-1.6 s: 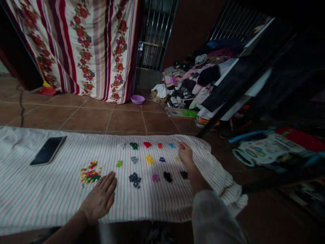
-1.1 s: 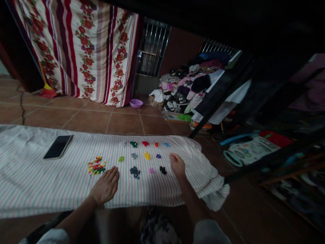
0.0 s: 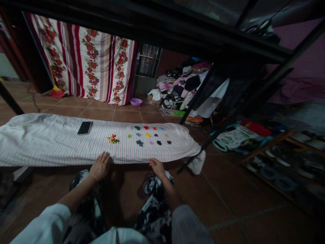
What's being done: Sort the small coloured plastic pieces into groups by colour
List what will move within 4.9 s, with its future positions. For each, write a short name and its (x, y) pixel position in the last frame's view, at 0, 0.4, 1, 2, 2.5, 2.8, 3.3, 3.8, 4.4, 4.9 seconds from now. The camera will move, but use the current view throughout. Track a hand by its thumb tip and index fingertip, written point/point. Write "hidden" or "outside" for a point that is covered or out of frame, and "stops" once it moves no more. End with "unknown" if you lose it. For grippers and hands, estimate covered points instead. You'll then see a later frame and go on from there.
small green plastic piece: hidden hidden hidden hidden (119, 141) (120, 141) (130, 133) (137, 127) (137, 128) hidden
left hand: (108, 165)/(111, 157) (102, 157)/(101, 151) (102, 148)/(101, 144) (106, 145)/(104, 140) stops
right hand: (152, 162)/(148, 161) (150, 160)/(148, 160) (143, 160)/(141, 161) (124, 143)/(121, 142) (122, 142)/(119, 142) (122, 143)/(119, 142) (130, 134)/(128, 134) (139, 129)/(138, 129) (139, 129)/(136, 129) (134, 132)/(131, 132)

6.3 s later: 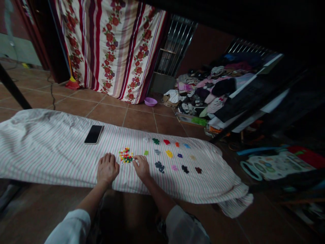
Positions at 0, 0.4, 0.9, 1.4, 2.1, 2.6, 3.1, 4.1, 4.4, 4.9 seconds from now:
small white plastic piece: (133, 159) (147, 141) (146, 140) hidden hidden hidden hidden hidden hidden hidden
small green plastic piece: hidden hidden hidden hidden hidden hidden (127, 149) (145, 143) (159, 141) (159, 140)
right hand: (135, 160)/(133, 158) (149, 145)/(146, 143) (148, 144)/(145, 142) (147, 145)/(143, 144) (144, 146)/(140, 145) (132, 150)/(128, 151) (129, 151)/(126, 150) (145, 145)/(144, 143) (159, 142)/(158, 140) (160, 141)/(157, 139)

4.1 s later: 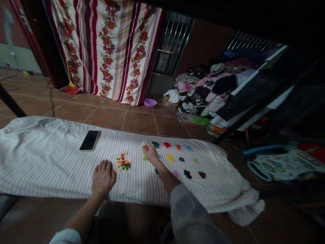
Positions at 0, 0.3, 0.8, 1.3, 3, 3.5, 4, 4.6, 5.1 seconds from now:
small green plastic piece: (144, 148) (159, 144) (158, 143) hidden hidden hidden hidden hidden hidden
right hand: (144, 149)/(143, 148) (159, 145)/(157, 144) (160, 144)/(157, 142) (152, 145)/(153, 140) unknown

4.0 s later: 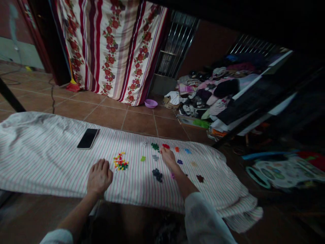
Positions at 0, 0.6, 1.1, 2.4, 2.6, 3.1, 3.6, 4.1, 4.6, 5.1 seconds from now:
left hand: (109, 169)/(108, 163) (108, 169)/(108, 162) (109, 170)/(108, 162) (109, 195)/(108, 176) (109, 193)/(108, 175) (111, 194)/(109, 174) (110, 195)/(108, 174) (108, 195)/(108, 175) (106, 194)/(108, 176) (112, 192)/(108, 175)

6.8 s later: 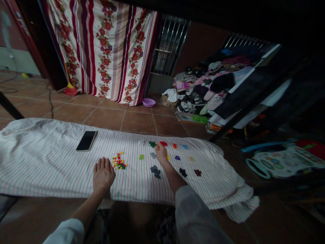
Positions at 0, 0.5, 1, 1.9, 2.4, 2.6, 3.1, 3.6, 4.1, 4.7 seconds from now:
small yellow plastic piece: hidden hidden hidden hidden (127, 165) (133, 162) (163, 153) (167, 154) (165, 154) hidden
right hand: (157, 148)/(154, 144) (159, 143)/(157, 142) (159, 144)/(156, 142) (129, 163)/(125, 163) (129, 166)/(127, 166) (134, 165)/(132, 163) (163, 155)/(160, 154) (168, 155)/(165, 155) (167, 154)/(164, 154) (143, 157)/(139, 155)

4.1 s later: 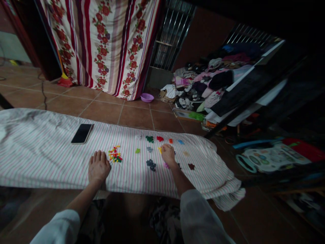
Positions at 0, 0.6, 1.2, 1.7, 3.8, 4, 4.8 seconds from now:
small red plastic piece: hidden hidden (120, 157) (123, 158) (163, 141) stops
right hand: (163, 148)/(160, 149) (139, 151)/(136, 148) (123, 161)/(120, 158) (124, 160)/(122, 158) (166, 145)/(162, 143) (166, 145)/(162, 143) (133, 151)/(128, 150)

